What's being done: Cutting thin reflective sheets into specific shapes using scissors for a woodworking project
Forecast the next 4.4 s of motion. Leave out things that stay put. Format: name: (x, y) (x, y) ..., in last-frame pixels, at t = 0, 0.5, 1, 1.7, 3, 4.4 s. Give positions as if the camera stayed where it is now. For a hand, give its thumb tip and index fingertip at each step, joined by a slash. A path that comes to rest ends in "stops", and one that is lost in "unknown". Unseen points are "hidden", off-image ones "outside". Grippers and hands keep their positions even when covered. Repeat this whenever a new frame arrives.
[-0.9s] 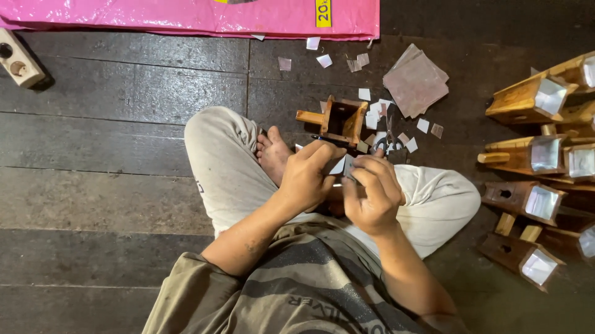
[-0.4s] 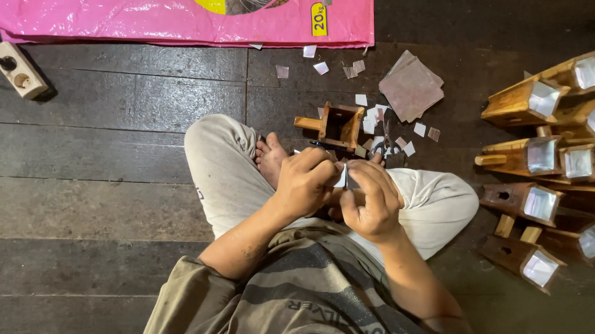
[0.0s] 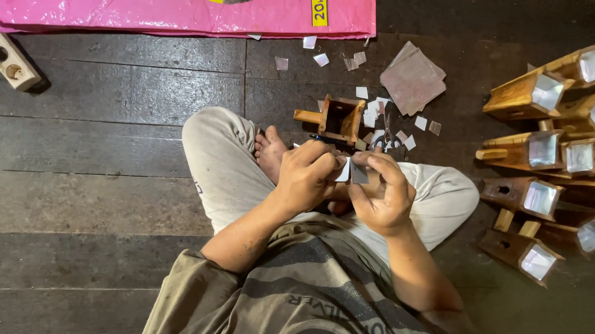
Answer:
small reflective sheet piece with white backing: (352, 172) (355, 176) (353, 181) (369, 182) (367, 161) (372, 167)
left hand: (335, 156)/(330, 171) (342, 162)/(334, 176) (351, 179)/(335, 184) (349, 192)/(354, 179) (348, 168)/(343, 171) (368, 183)/(366, 157)
right hand: (352, 173)/(367, 159) (356, 170)/(364, 158) (362, 183)/(382, 150) (381, 190)/(398, 151) (374, 178)/(378, 148) (401, 165)/(391, 163)

